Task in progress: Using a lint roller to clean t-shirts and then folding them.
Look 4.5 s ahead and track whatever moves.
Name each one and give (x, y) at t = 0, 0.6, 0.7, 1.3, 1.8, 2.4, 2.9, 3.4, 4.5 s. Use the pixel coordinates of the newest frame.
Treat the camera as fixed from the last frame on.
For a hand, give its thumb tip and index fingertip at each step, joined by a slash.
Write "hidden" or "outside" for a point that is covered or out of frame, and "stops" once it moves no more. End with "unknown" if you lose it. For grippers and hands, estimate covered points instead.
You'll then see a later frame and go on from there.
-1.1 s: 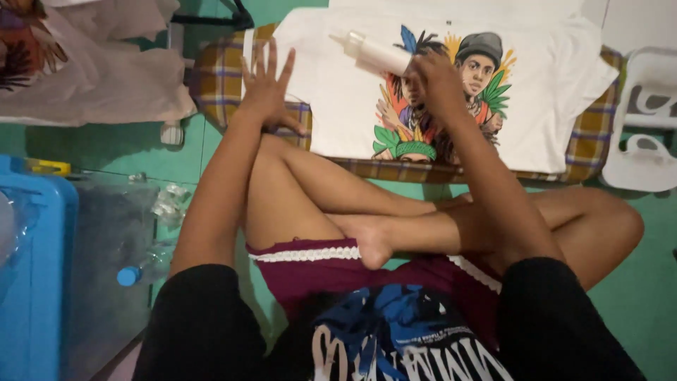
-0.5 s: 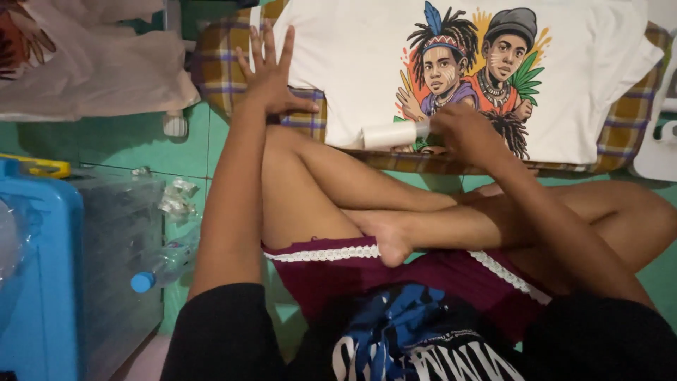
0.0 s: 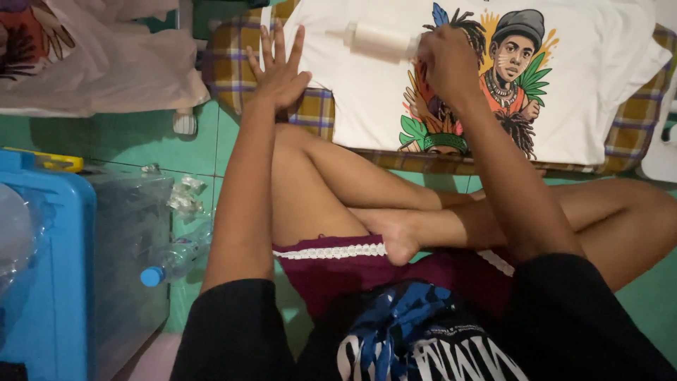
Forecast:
white lint roller: (394, 44) (409, 67) (428, 18) (401, 132) outside (423, 129) (483, 24) (473, 67) (482, 109)
left hand: (309, 71)/(301, 27) (334, 86)/(303, 27) (336, 97)/(304, 27) (334, 97)/(302, 24) (334, 99)/(301, 25) (331, 96)/(301, 24) (427, 102)/(415, 33) (422, 118)/(412, 37) (468, 139)/(476, 90)
right hand: (439, 56)/(426, 54) (465, 80)/(444, 76) (470, 39)/(461, 38) (445, 142)/(439, 124) (505, 16)/(497, 11) (484, 131)/(471, 119) (548, 46)/(544, 41) (543, 77)/(535, 70) (529, 117)/(521, 109)

